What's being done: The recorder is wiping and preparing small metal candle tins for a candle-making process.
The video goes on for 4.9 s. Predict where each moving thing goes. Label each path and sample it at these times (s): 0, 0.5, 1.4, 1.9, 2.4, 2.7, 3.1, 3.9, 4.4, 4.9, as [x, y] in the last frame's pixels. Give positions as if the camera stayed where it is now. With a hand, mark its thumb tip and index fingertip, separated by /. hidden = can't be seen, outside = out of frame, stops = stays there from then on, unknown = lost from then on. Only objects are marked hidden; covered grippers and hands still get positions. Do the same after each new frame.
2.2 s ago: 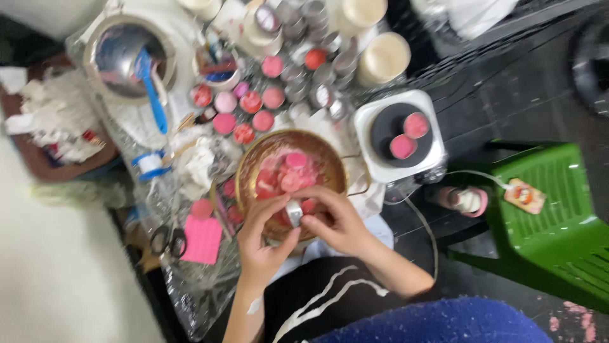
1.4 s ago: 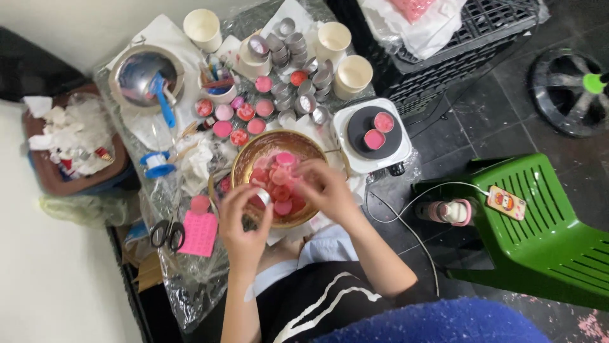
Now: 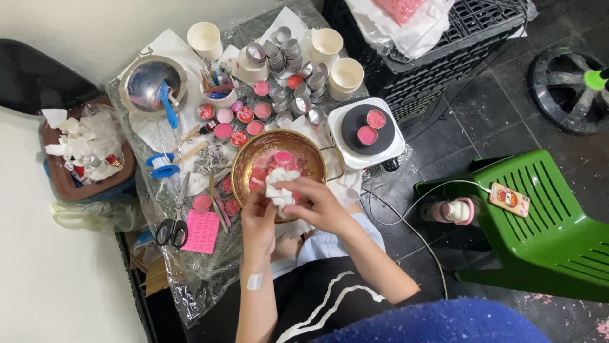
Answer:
metal tin with crumbly pink wax: [274, 202] hidden hidden [264, 183] hidden hidden hidden hidden hidden [269, 188]
crumpled white tissue: [281, 187] [274, 190] [277, 183] [282, 175] [274, 190] [273, 191] [276, 190] [277, 191] [279, 190] [313, 173]
left hand: [278, 199]/[276, 186] [270, 198]/[271, 185] [264, 194]/[266, 176] [272, 192]/[251, 176] [274, 200]/[259, 195] [272, 201]/[264, 187] [270, 198]/[272, 189] [277, 199]/[263, 191] [283, 205]/[271, 193] [264, 199]/[249, 179]
right hand: [284, 212]/[277, 186] [287, 199]/[282, 191] [283, 201]/[277, 174] [286, 188]/[280, 176] [284, 198]/[277, 189] [283, 203]/[274, 184] [285, 202]/[278, 189] [286, 196]/[279, 185] [288, 193]/[281, 186] [317, 177]/[313, 173]

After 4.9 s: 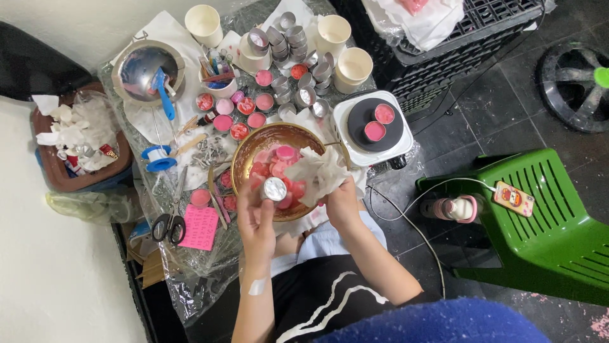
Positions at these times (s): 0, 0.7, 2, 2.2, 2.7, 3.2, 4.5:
metal tin with crumbly pink wax: [274, 189] hidden [274, 195] [284, 204] [282, 203] [283, 199] [279, 198]
crumpled white tissue: [319, 172] [287, 196] [276, 186] [264, 192] [260, 196] [261, 204] [262, 217]
left hand: [269, 201]/[253, 179] [276, 207]/[270, 186] [282, 204]/[265, 183] [290, 210]/[273, 189] [283, 215]/[270, 194] [280, 215]/[271, 197] [280, 212]/[264, 190]
right hand: [322, 176]/[318, 173] [302, 198]/[292, 186] [293, 196]/[290, 172] [287, 216]/[287, 189] [292, 212]/[288, 186] [283, 216]/[284, 184] [285, 214]/[286, 200]

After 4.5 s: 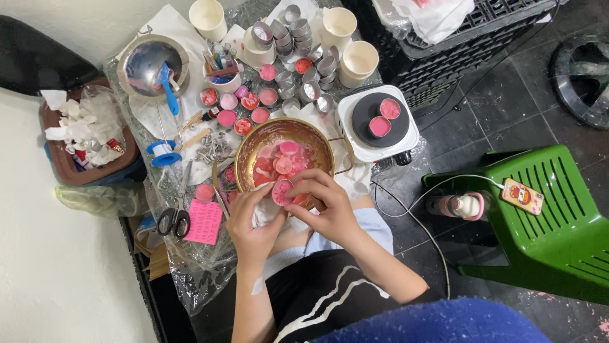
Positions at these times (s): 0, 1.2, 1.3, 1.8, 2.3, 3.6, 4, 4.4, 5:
metal tin with crumbly pink wax: [283, 192] [275, 190] [272, 188] [278, 190] [283, 192] [294, 185] [287, 169] [314, 103] [287, 105]
crumpled white tissue: [265, 212] [262, 215] [257, 213] [276, 220] [285, 222] [214, 239] [202, 250] [209, 238] [213, 228]
left hand: [283, 207]/[268, 185] [283, 201]/[263, 191] [278, 200]/[256, 187] [284, 201]/[265, 182] [282, 198]/[271, 185] [187, 216]/[193, 207] [186, 224]/[185, 220] [203, 212]/[198, 208] [206, 201]/[201, 197]
right hand: [289, 209]/[289, 195] [297, 193]/[298, 188] [300, 187]/[306, 181] [294, 194]/[290, 177] [294, 197]/[292, 180] [294, 198]/[301, 172] [287, 183]/[293, 155] [308, 118]/[317, 95] [295, 106]/[286, 85]

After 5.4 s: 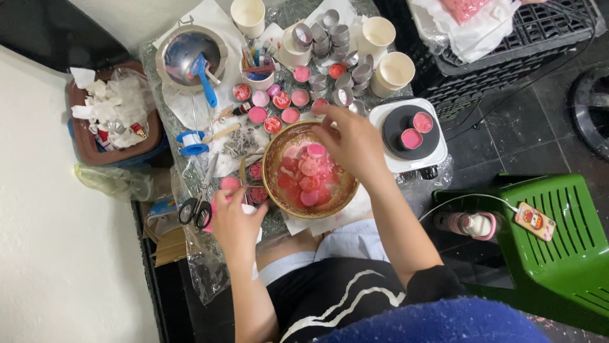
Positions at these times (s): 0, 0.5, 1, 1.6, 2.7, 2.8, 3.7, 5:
crumpled white tissue: [250, 219] [237, 237] [237, 229] [247, 247] [289, 230] [289, 230] [277, 202] [276, 179]
metal tin with smooth pink wax: [230, 184] [230, 184] [229, 187] [239, 197] [296, 189] [298, 188] [293, 199] [285, 190]
metal tin with red wax bits: [256, 194] [235, 206] [263, 204] stops
left hand: [266, 204]/[243, 188] [245, 214]/[230, 195] [247, 204]/[226, 187] [237, 206]/[237, 183] [298, 202]/[296, 175] [301, 202]/[297, 173] [255, 188]/[242, 176] [270, 187]/[269, 178]
right hand: [313, 132]/[315, 111] [308, 175]/[305, 158] [307, 184]/[304, 164] [298, 197]/[289, 182] [312, 186]/[316, 178] [317, 179]/[322, 170] [303, 207]/[300, 179] [291, 205]/[284, 171]

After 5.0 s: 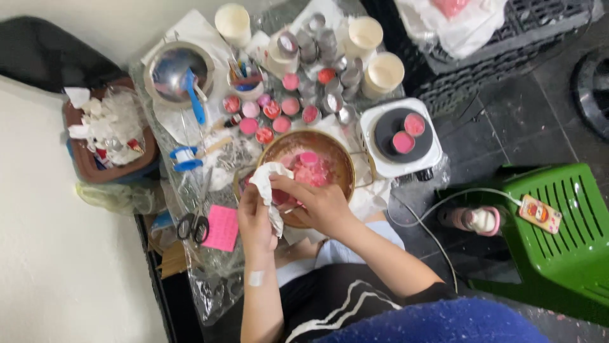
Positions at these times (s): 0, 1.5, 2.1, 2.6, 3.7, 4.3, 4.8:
crumpled white tissue: [269, 186] [230, 179] [226, 181] [227, 198] [232, 202] stops
metal tin with smooth pink wax: [281, 124] [281, 124] [284, 115] [286, 142] [293, 186] [294, 189] [289, 189]
left hand: [265, 193]/[263, 183] [229, 191]/[221, 187] [230, 191]/[220, 187] [240, 192]/[229, 178] [302, 195]/[286, 169] [290, 198]/[287, 169] [301, 198]/[281, 175]
right hand: [285, 212]/[275, 179] [294, 115]/[283, 115] [291, 120]/[284, 114] [301, 152]/[289, 128] [314, 187]/[312, 180] [320, 188]/[318, 182] [319, 190]/[324, 182]

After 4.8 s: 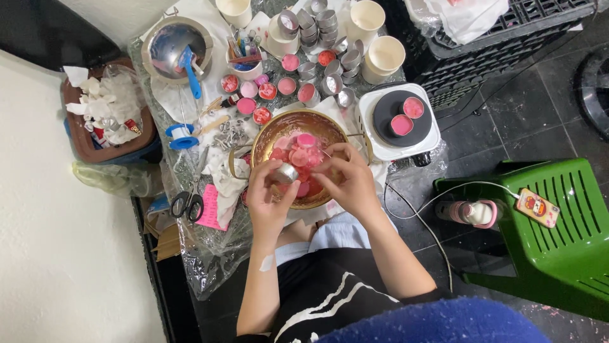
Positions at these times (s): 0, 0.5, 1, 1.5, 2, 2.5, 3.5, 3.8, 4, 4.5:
metal tin with smooth pink wax: [285, 172] [278, 170] [286, 176] [287, 181] [285, 185] [289, 192] [278, 184] stops
left hand: [298, 185]/[279, 161] [274, 176]/[273, 155] [291, 187]/[280, 160] [297, 191]/[280, 165] [298, 190]/[284, 173] [304, 192]/[292, 180] [266, 184]/[288, 173] [261, 176]/[284, 167] [264, 174]/[285, 166] [269, 175]/[281, 163]
right hand: [316, 177]/[321, 169] [314, 179]/[309, 172] [309, 187]/[307, 181] [308, 188]/[306, 181] [308, 192]/[304, 186] [308, 188]/[303, 183] [319, 171]/[307, 157] [319, 171]/[313, 159] [318, 175]/[307, 161] [308, 177]/[312, 172]

